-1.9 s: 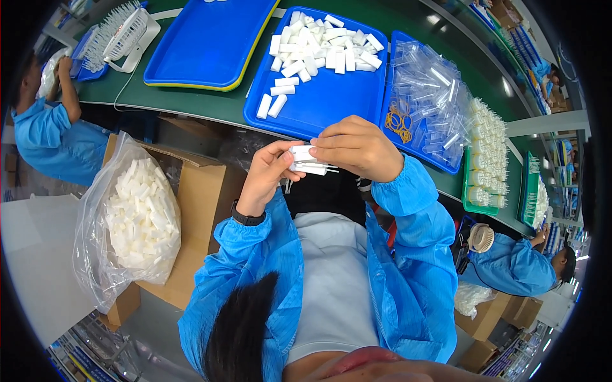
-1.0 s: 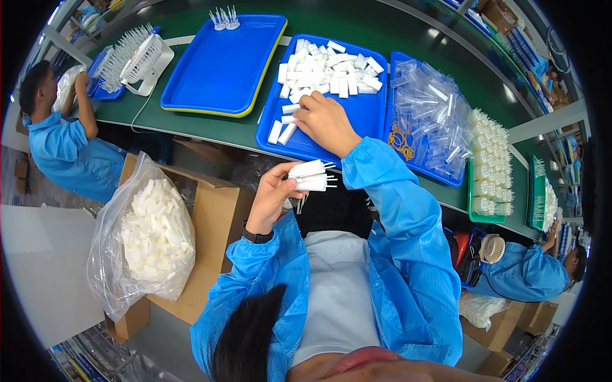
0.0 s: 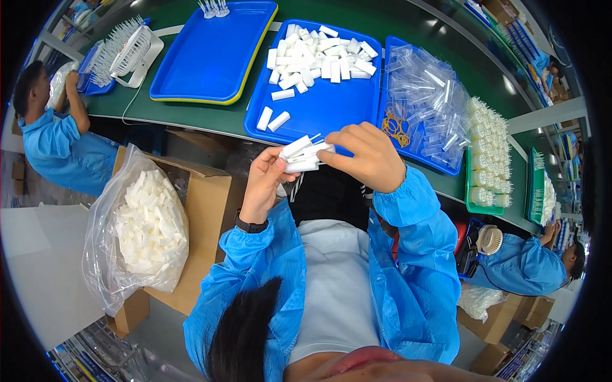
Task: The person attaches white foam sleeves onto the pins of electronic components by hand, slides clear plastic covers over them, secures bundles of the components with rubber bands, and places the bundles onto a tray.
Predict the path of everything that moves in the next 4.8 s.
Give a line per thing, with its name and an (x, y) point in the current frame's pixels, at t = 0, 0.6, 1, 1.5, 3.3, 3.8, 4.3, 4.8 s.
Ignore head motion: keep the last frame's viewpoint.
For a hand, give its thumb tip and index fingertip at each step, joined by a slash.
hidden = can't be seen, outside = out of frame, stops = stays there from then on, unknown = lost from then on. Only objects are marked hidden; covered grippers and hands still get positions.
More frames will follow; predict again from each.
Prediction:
bundle of pinned components with white foam sleeves: (299, 156) (303, 173) (315, 181) (307, 179) (309, 186) (325, 175) (333, 182) (326, 184)
pile of white foam sleeves: (320, 57) (320, 57) (309, 60) (311, 77) (319, 94) stops
left hand: (281, 157)/(289, 149) (295, 168)/(302, 161) (301, 177)/(309, 170) (294, 177)/(302, 168) (295, 186)/(302, 174) (307, 178)/(313, 159) (319, 185)/(323, 168) (312, 186)/(317, 169)
right hand: (339, 160)/(328, 153) (320, 172)/(306, 158) (284, 47)/(287, 30) (287, 72)/(289, 60) (358, 70)/(346, 60) (445, 145)/(448, 132) (431, 143)/(430, 132) (433, 141)/(435, 135)

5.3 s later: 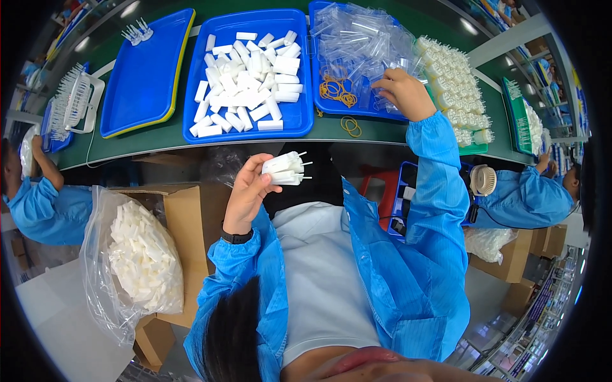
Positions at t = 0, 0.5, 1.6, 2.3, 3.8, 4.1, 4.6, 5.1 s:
bundle of pinned components with white foam sleeves: (284, 169) (291, 170) (295, 167) (295, 172) (298, 176) stops
clear plastic cover: hidden hidden (331, 145) (308, 166) stops
left hand: (268, 174)/(271, 156) (275, 173)/(279, 155) (281, 171)/(282, 154) (295, 181)/(291, 162) (295, 181)/(296, 166) stops
right hand: (386, 94)/(379, 86) (381, 93)/(377, 85) (340, 151)/(340, 130) (307, 179)/(306, 156) (307, 182)/(305, 134) (304, 184)/(305, 134) (305, 183)/(305, 140) (317, 179)/(309, 151)

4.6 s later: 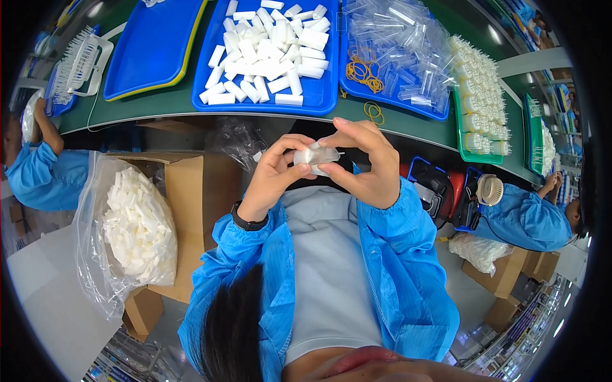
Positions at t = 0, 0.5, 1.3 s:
clear plastic cover: (325, 155) (326, 154) (338, 162)
right hand: (322, 168)/(331, 121) (335, 165)/(332, 133) (338, 173)/(344, 151)

